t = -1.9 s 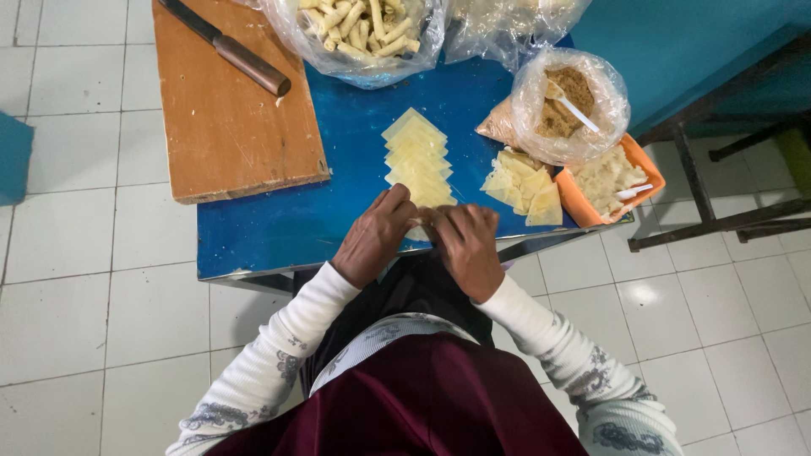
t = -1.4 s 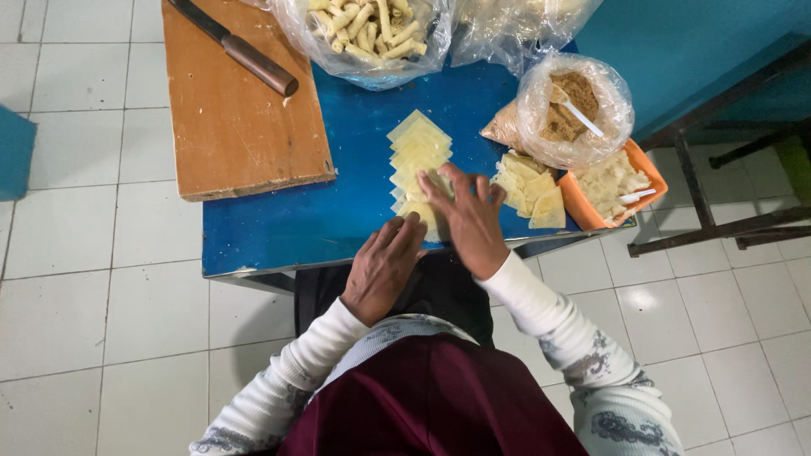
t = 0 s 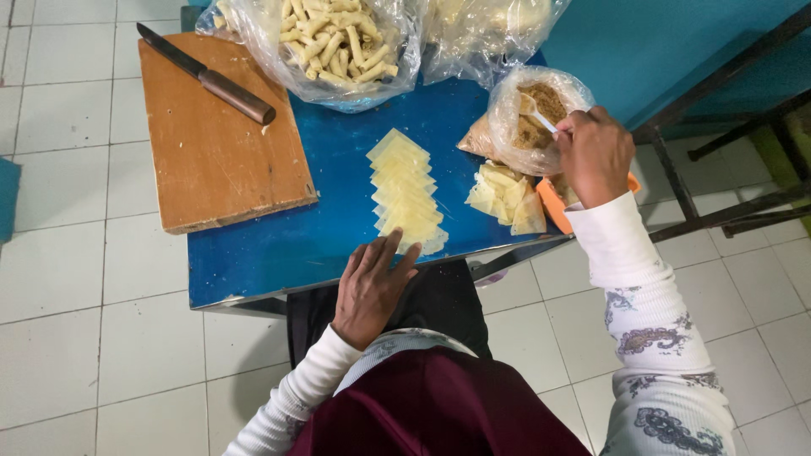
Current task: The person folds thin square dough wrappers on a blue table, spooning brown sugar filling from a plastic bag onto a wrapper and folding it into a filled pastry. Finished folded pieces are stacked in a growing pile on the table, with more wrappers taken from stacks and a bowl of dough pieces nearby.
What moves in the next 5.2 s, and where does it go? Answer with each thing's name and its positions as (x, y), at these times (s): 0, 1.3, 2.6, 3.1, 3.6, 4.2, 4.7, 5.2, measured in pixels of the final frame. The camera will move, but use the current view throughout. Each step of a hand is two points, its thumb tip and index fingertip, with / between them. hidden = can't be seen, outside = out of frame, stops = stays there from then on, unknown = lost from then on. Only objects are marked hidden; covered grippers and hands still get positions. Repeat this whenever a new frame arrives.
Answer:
white plastic filling spoon: (542, 120) (533, 163) (500, 193) (558, 119) stops
left hand: (413, 273)/(417, 243) (391, 245)/(378, 233) (394, 237)/(392, 240) (408, 260)/(399, 235) (413, 263)/(405, 231) (411, 254)/(408, 241) (405, 239)/(404, 235) (408, 234)/(402, 231)
right hand: (557, 135)/(562, 129) (566, 185)/(563, 177) (545, 215)/(542, 210) (452, 238)/(454, 222) (441, 247)/(426, 232) (428, 231)/(425, 223) (419, 242)/(418, 229) (416, 235)/(417, 225)

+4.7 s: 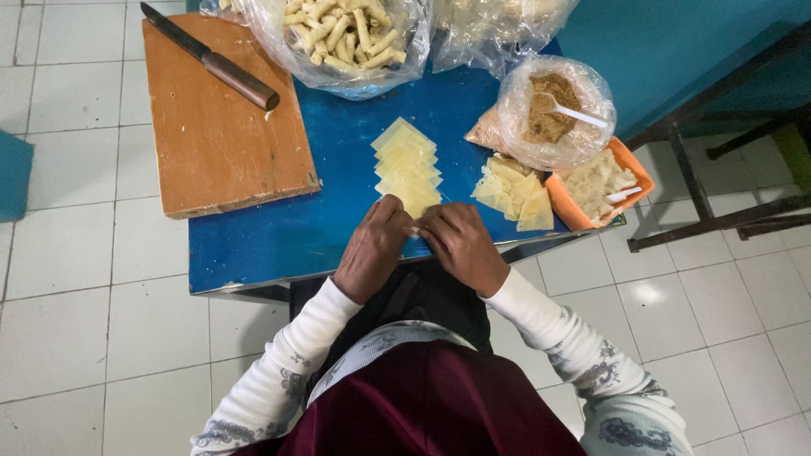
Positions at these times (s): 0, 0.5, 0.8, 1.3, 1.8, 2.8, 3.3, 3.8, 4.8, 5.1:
white plastic filling spoon: (570, 113) (570, 113) (570, 113) (570, 113) (570, 113) (566, 111) (568, 116) (558, 128) (438, 212) (440, 213)
thin yellow dough wrapper: (416, 227) (414, 226) (417, 224) (412, 222) (423, 174) hidden hidden hidden hidden hidden
left hand: (408, 231)/(408, 227) (412, 226)/(405, 223) (409, 220)/(404, 218) (409, 224)/(403, 218) (420, 256)/(413, 224) (423, 256)/(422, 231) (395, 226)/(378, 219) (389, 222)/(383, 224) (389, 223)/(385, 212) (384, 221)/(388, 220)
right hand: (423, 234)/(422, 222) (420, 228)/(422, 218) (420, 229)/(423, 217) (435, 237)/(421, 214) (442, 196)/(406, 162) (587, 93)/(592, 90) (585, 127)/(584, 126) (576, 136)/(572, 128) (466, 221)/(463, 214) (473, 221)/(465, 210)

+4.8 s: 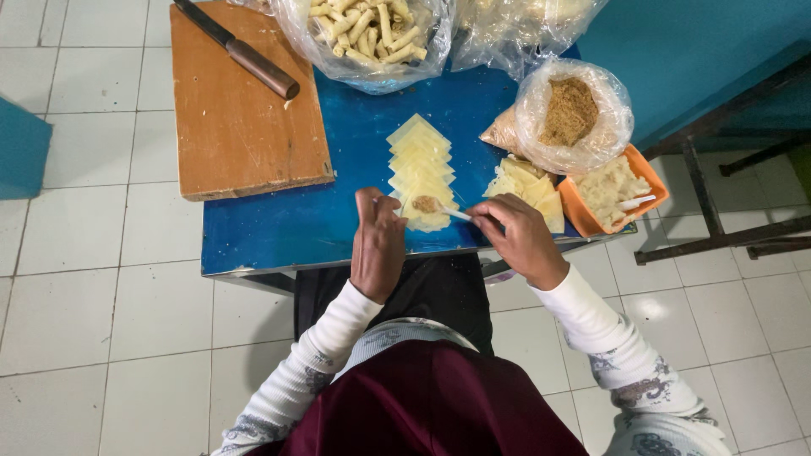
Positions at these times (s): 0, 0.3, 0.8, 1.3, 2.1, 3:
white plastic filling spoon: (449, 210) (450, 211) (454, 212) (577, 117) stops
left hand: (399, 219)/(396, 208) (394, 217)/(397, 216) (404, 208)/(401, 215) (426, 235)/(417, 205) (433, 233)/(436, 195) (435, 239)/(424, 205)
right hand: (476, 221)/(473, 214) (483, 222)/(475, 210) (492, 226)/(479, 214) (606, 140)/(601, 125) (460, 217)/(457, 200) (447, 227)/(444, 202)

